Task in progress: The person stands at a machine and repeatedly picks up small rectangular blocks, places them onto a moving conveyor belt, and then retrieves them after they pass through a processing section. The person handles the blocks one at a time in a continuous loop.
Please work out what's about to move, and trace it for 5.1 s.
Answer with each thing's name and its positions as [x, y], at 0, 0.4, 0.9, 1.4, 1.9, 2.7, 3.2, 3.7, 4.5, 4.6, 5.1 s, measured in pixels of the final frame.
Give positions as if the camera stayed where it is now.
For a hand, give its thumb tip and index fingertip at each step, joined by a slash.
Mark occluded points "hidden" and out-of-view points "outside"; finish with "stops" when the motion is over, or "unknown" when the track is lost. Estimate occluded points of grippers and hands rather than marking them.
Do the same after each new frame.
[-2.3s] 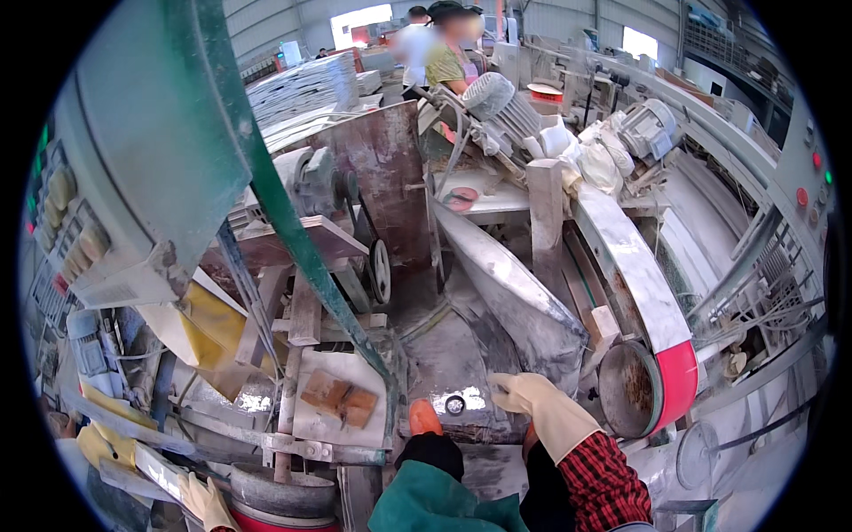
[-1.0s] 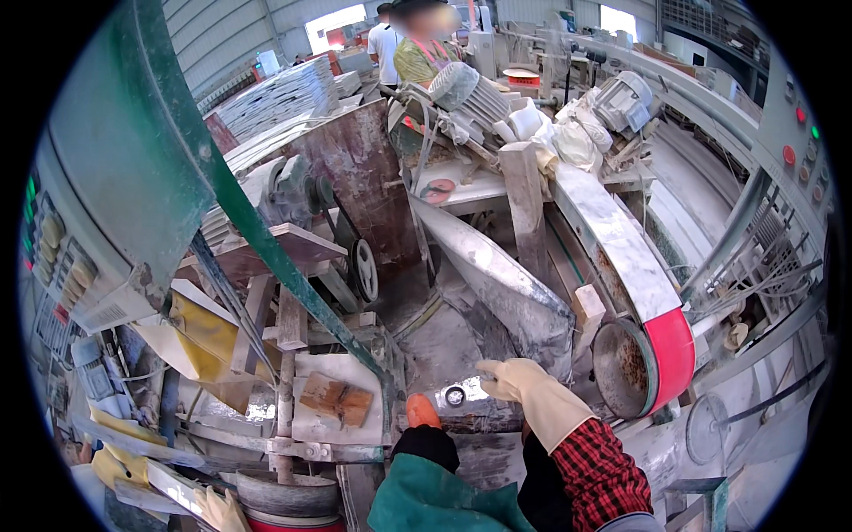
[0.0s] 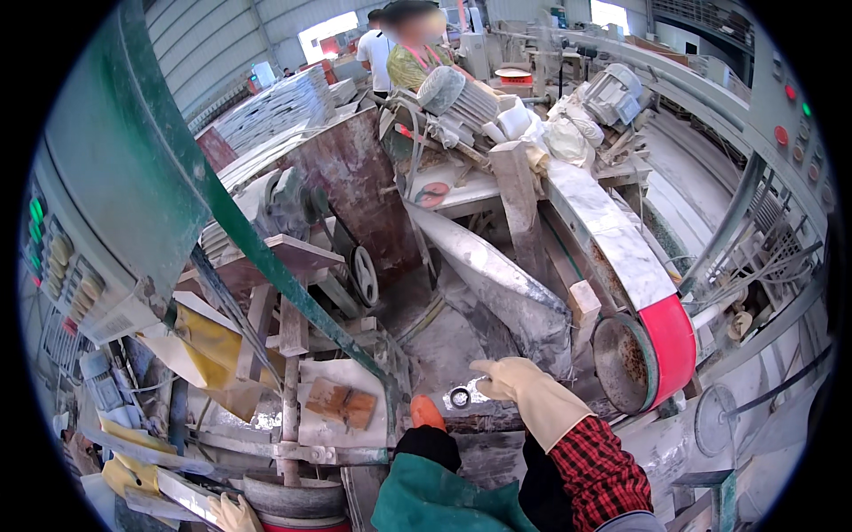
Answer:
small white marble block: [206, 505] [203, 503] [205, 506] [231, 471] [576, 310] [664, 305] [653, 298] [640, 290] stops
left hand: [239, 495]/[229, 495] [239, 494]/[229, 491] [235, 493]/[220, 481] [246, 466]/[222, 444] [519, 367]/[525, 315] [229, 503]/[212, 496] [396, 362]/[389, 346] [297, 425]/[292, 408] [213, 492]/[200, 489] stops
right hand: [480, 381]/[476, 365] [482, 385]/[476, 366] [486, 389]/[476, 371] [476, 375]/[468, 352] [561, 315]/[580, 292] [671, 298]/[684, 288] [562, 297]/[561, 281] [525, 356]/[519, 346] [504, 380]/[496, 365] [504, 383]/[497, 368] [526, 383]/[520, 368]

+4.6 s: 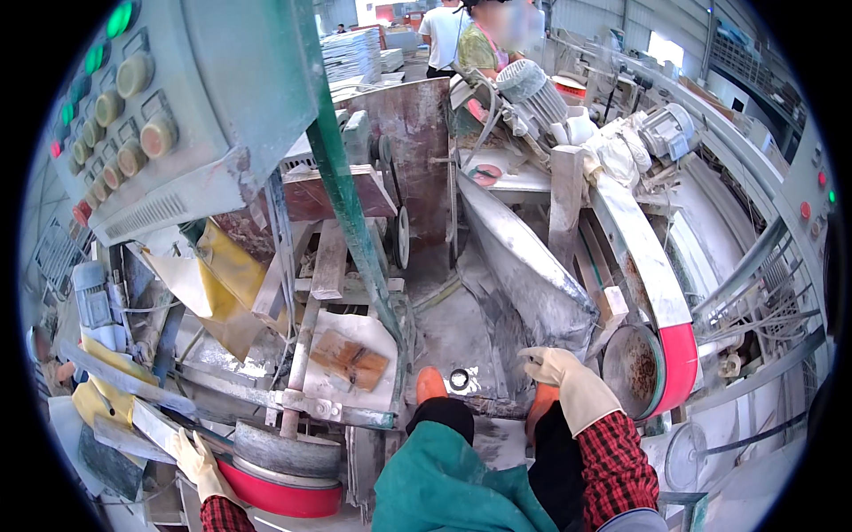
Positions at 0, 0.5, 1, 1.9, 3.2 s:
small white marble block: [164, 434] [164, 434] [175, 440] [184, 448] [318, 376]
left hand: [195, 435]/[180, 430] [199, 436]/[183, 430] [202, 438]/[185, 432] [210, 442]/[191, 434] [322, 388]/[310, 346]
right hand: [528, 366]/[522, 352] [549, 371]/[544, 356] [550, 369]/[544, 357] [551, 369]/[544, 356] [502, 350]/[490, 334]

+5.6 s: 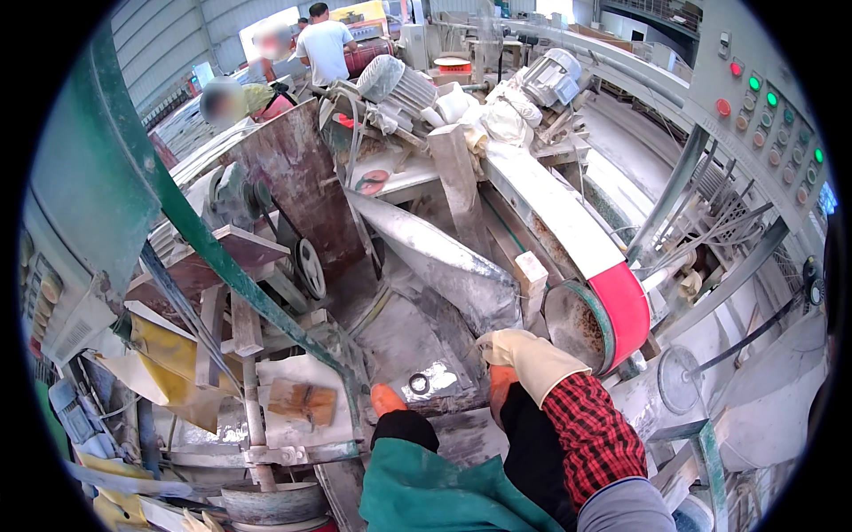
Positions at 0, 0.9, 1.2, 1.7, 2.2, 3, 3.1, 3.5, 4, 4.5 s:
small white marble block: [169, 516] [177, 517] [177, 521] [203, 505] [467, 272] [606, 270] stops
left hand: [205, 510]/[188, 509] [208, 511]/[193, 511] [208, 513]/[194, 512] [211, 498]/[192, 485] [454, 338]/[449, 286] [209, 519]/[187, 516] [210, 517]/[187, 515] [195, 512]/[176, 504] [201, 514]/[183, 510] [201, 511]/[184, 508]
right hand: [489, 356]/[480, 346] [483, 354]/[477, 351] [480, 357]/[477, 350] [456, 341]/[444, 327] [455, 297]/[468, 268] [608, 278]/[614, 287] [596, 273]/[606, 274] [447, 332]/[442, 319] [468, 365]/[462, 363] [467, 361]/[460, 358]

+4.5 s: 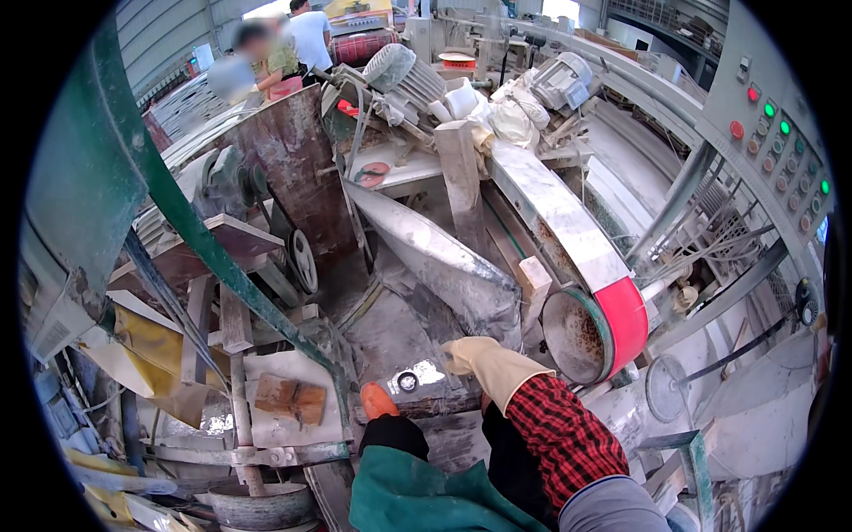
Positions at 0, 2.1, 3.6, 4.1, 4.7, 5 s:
small white marble block: hidden [208, 474] [613, 279] [608, 273] stops
left hand: [187, 512]/[170, 509] [282, 455]/[245, 430] [202, 509]/[185, 505] [206, 512]/[186, 506] [180, 511]/[166, 509] [180, 513]/[167, 513]
right hand: [462, 364]/[455, 360] [306, 407]/[301, 383] [617, 286]/[624, 280] [576, 276]/[582, 274] [484, 348]/[479, 343] [486, 359]/[485, 357]

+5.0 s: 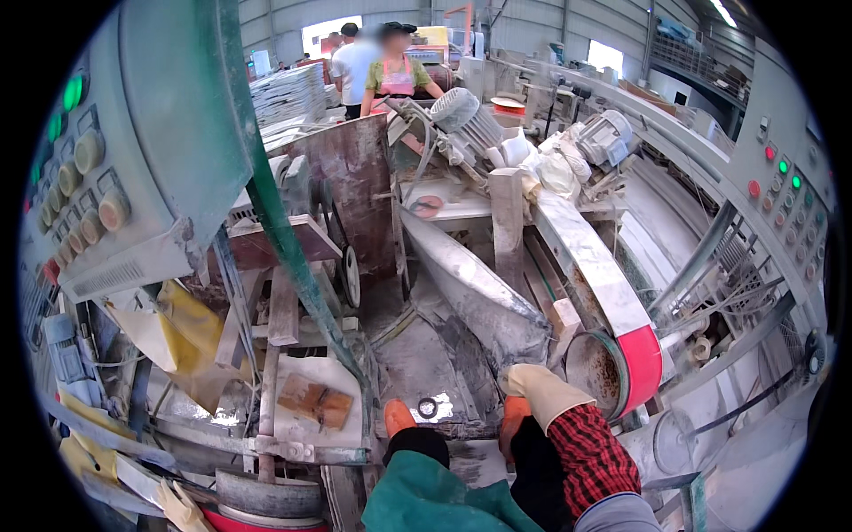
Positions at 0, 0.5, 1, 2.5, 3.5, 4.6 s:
small white marble block: [153, 489] [154, 490] [156, 488] [247, 416] [629, 321] [629, 310]
left hand: [175, 486]/[160, 483] [178, 485]/[164, 481] [183, 486]/[168, 482] [260, 432]/[228, 401] [193, 491]/[175, 484] [172, 481]/[153, 477]
right hand: [512, 388]/[510, 387] [517, 391]/[515, 391] [524, 389]/[522, 386] [423, 364]/[414, 349] [628, 329]/[637, 325] [491, 370]/[485, 359]

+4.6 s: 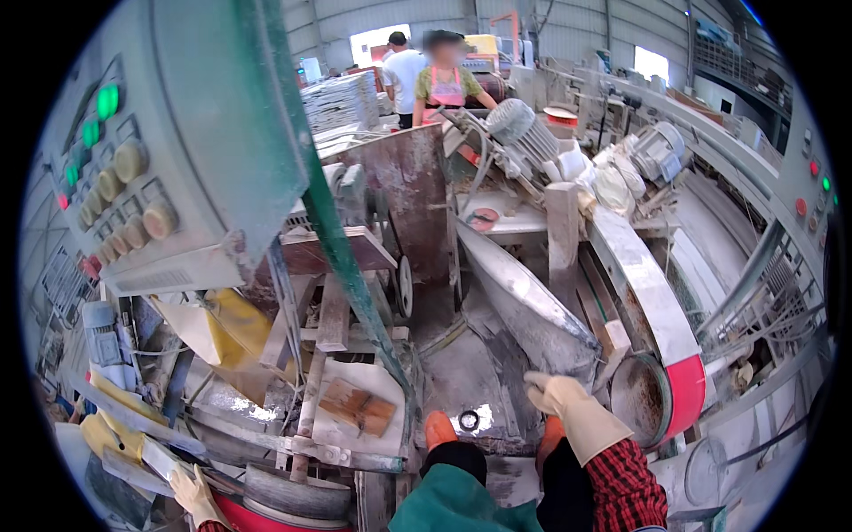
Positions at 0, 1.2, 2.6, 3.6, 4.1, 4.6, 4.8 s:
small white marble block: [172, 465] [179, 473] [188, 479] [401, 363] [670, 346] [682, 353] [681, 346]
left hand: [199, 469]/[180, 464] [204, 474]/[189, 472] [212, 482]/[194, 475] [388, 394]/[376, 352] [324, 415]/[310, 379] [229, 482]/[210, 472] [228, 479]/[209, 470]
right hand: [535, 389]/[531, 377] [531, 407]/[525, 392] [525, 410]/[519, 394] [453, 368]/[455, 345] [665, 347]/[677, 335] [675, 366]/[680, 359] [642, 344]/[647, 341]

